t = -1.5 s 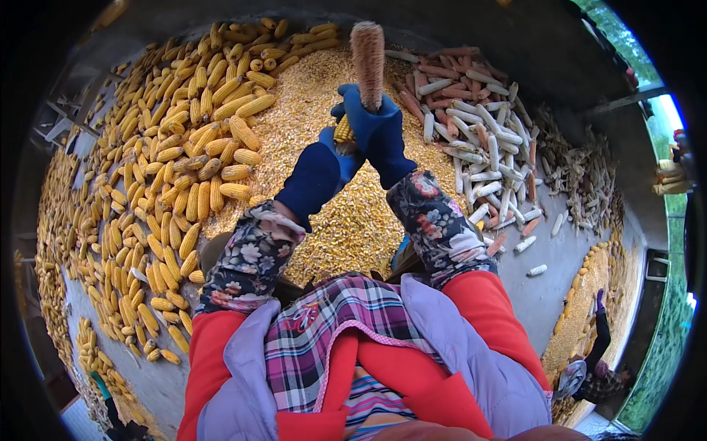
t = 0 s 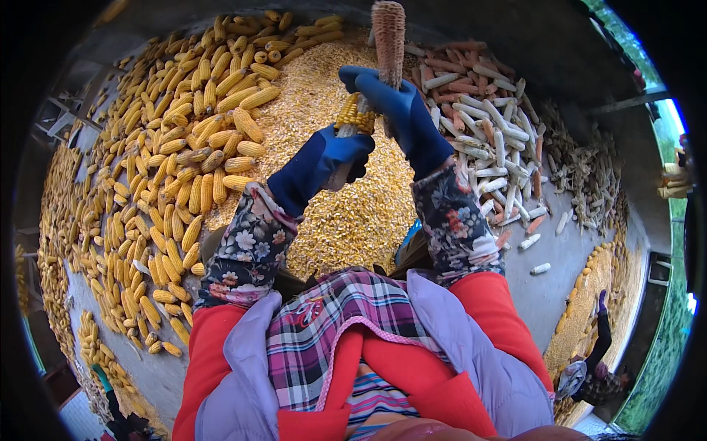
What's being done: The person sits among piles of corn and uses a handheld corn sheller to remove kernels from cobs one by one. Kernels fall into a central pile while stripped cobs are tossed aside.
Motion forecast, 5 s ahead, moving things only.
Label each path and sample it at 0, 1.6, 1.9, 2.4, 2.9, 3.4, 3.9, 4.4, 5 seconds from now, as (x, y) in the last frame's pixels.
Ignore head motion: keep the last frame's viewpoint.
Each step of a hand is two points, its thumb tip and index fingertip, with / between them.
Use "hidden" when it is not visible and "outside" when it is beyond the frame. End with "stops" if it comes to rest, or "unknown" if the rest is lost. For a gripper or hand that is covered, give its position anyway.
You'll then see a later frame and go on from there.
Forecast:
reddish bare corn cob sheller: (389, 53) (398, 59) (426, 52) (420, 59) (385, 63) (423, 57) (415, 55) (407, 47) (412, 55)
partly shelled corn ear with white cob: (351, 123) (356, 119) (360, 121) (363, 120) (349, 125) (361, 123) (366, 130) (353, 109) (354, 112)
left hand: (372, 138)/(370, 142) (364, 145)/(346, 115) (376, 133)/(380, 144) (370, 140)/(358, 130) (370, 140)/(351, 120) (379, 140)/(377, 140) (379, 155)/(378, 167) (364, 136)/(358, 122) (357, 129)/(339, 120)
right hand: (358, 82)/(347, 73) (364, 81)/(356, 79) (382, 67)/(365, 66) (380, 73)/(364, 80) (354, 86)/(354, 74) (392, 63)/(364, 61) (383, 72)/(365, 76) (380, 70)/(361, 67) (382, 69)/(359, 68)

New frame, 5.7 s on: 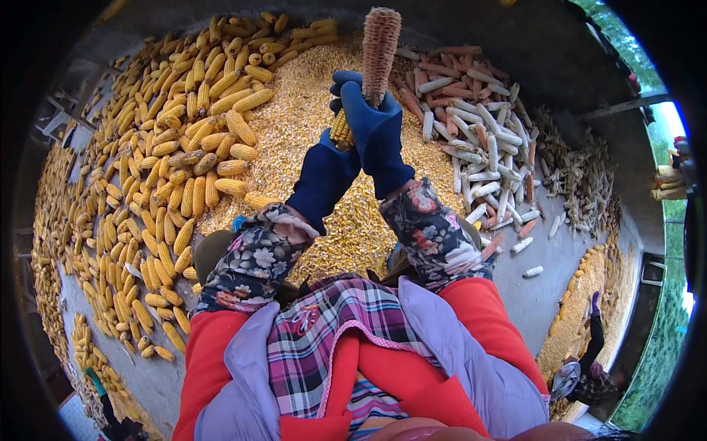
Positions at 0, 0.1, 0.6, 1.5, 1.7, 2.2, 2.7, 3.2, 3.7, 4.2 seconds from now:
reddish bare corn cob sheller: (378, 60) (396, 60) (372, 66) (406, 45) (359, 61) (423, 63) (422, 55) (365, 67) (388, 96) (363, 79)
partly shelled corn ear with white cob: (342, 130) (350, 130) (339, 126) (345, 122) (343, 135) (342, 126) (344, 126) (347, 146) (343, 159) (342, 166)
left hand: (362, 142)/(353, 134) (367, 151)/(367, 155) (356, 130)/(358, 126) (363, 145)/(361, 151) (362, 153)/(361, 154) (348, 154)/(340, 140) (347, 148)/(334, 130) (348, 128)/(348, 139) (348, 137)/(362, 148) (337, 124)/(357, 148)
right hand: (348, 87)/(342, 77) (360, 85)/(351, 79) (344, 91)/(346, 76) (372, 75)/(356, 69) (347, 101)/(344, 100) (394, 76)/(373, 77) (386, 75)/(373, 82) (349, 106)/(356, 112) (343, 126)/(353, 119) (338, 118)/(345, 116)

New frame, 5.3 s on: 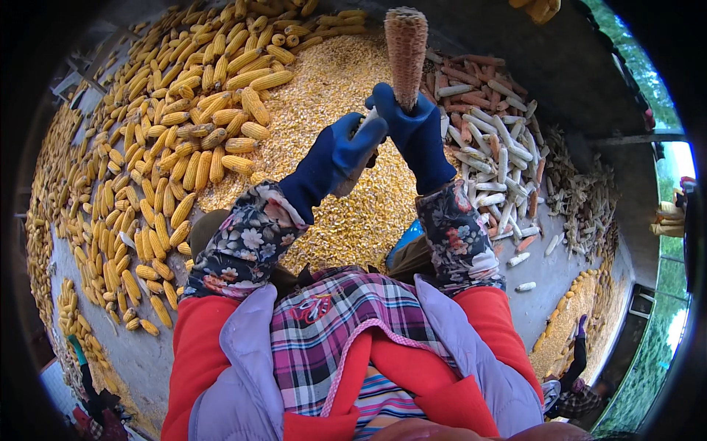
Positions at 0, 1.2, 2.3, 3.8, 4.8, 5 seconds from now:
reddish bare corn cob sheller: (405, 62) (416, 59) (592, 130) hidden (318, 147) (318, 147)
partly shelled corn ear with white cob: (360, 148) (365, 153) (535, 106) hidden hidden hidden
left hand: (376, 117)/(380, 135) (370, 121)/(372, 121) (385, 138)/(370, 120) (216, 42)/(196, 51) (233, 24)/(235, 23) (221, 13)/(223, 11)
right hand: (373, 94)/(375, 101) (386, 87)/(381, 100) (553, 115)/(547, 110) (215, 311)/(214, 297) outside outside

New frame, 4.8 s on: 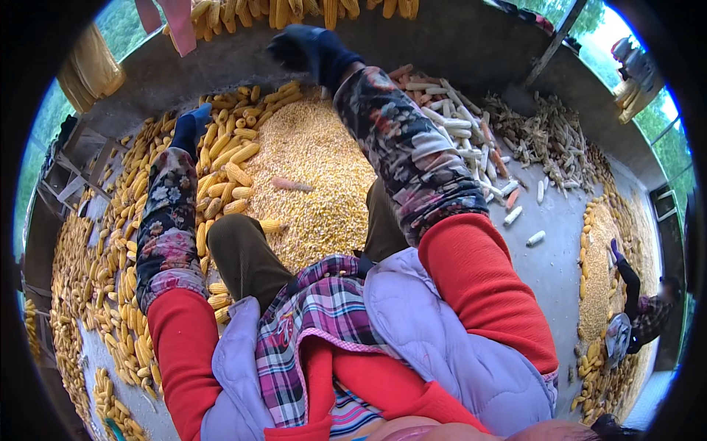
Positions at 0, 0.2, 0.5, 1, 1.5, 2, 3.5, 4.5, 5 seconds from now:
reddish bare corn cob sheller: (292, 185) (292, 185) (292, 185) (292, 185) (286, 184) (288, 176) (316, 104) (294, 114) (311, 91)
plump yellow corn ear: (215, 232) (215, 232) (215, 232) (215, 232) (215, 232) (217, 231) (311, 156) (298, 152) (299, 147)
left hand: (202, 105)/(202, 107) (194, 97)/(193, 99) (199, 139)/(204, 144) (219, 267)/(225, 274) (219, 254)/(217, 259) (210, 233)/(218, 233) (318, 171)/(306, 160) (313, 159)/(302, 154) (299, 140)/(314, 153)
right hand: (278, 32)/(266, 45) (316, 9)/(306, 14) (310, 94)/(311, 99) (292, 182)/(297, 174) (290, 190)/(294, 182) (279, 184)/(284, 186) (303, 123)/(301, 127) (291, 129)/(293, 128) (305, 106)/(288, 117)

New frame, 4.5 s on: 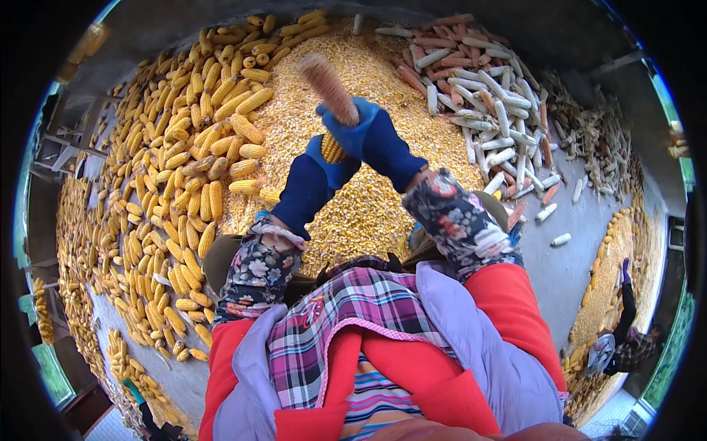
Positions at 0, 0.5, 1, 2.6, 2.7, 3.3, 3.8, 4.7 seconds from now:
reddish bare corn cob sheller: (331, 90) (364, 68) (370, 85) (338, 86) (332, 92) (328, 104) (326, 122) (339, 89)
plump yellow corn ear: (335, 144) (340, 158) (349, 147) (331, 142) (330, 146) (335, 154) (332, 166) (334, 146)
left hand: (356, 159)/(338, 142) (341, 154)/(361, 163) (361, 162)/(352, 158) (356, 156)/(349, 147) (358, 156)/(349, 144) (363, 162)/(345, 142) (357, 162)/(348, 150) (363, 157)/(353, 148)
right hand: (326, 116)/(328, 107) (353, 92)/(322, 103) (351, 90)/(331, 98) (325, 119)/(323, 110) (320, 127)/(320, 117) (322, 127)/(329, 118) (323, 139)/(328, 130) (322, 121)/(316, 112)

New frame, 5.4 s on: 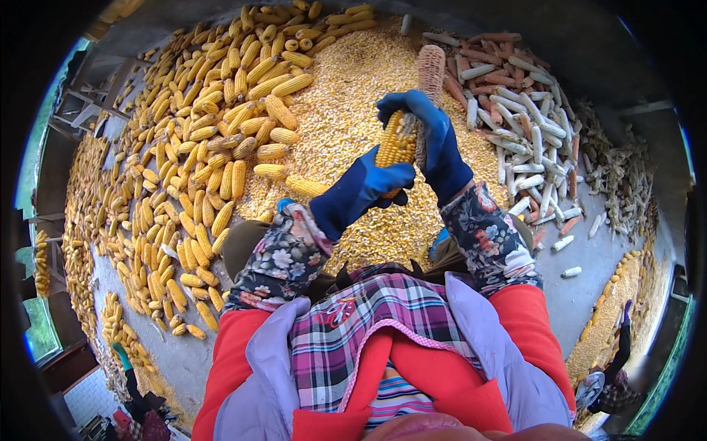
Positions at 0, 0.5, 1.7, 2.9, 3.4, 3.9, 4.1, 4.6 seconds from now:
reddish bare corn cob sheller: (429, 86) (442, 74) (444, 85) (427, 72) (426, 66) (423, 69) (423, 71) (393, 82)
plump yellow corn ear: (395, 150) (398, 143) (401, 148) (384, 132) (392, 132) (395, 139) (392, 143) (390, 166)
left hand: (415, 169)/(413, 166) (401, 155)/(408, 175) (422, 170)/(415, 165) (404, 156)/(397, 145) (405, 155)/(404, 153) (403, 157)/(407, 156) (378, 134)/(404, 148) (385, 136)/(402, 150)
right hand: (411, 100)/(387, 103) (430, 87)/(392, 82) (424, 95)/(396, 103) (398, 91)/(387, 87) (396, 87)/(391, 85) (401, 88)/(392, 86) (399, 92)/(388, 89) (381, 103)/(390, 106)

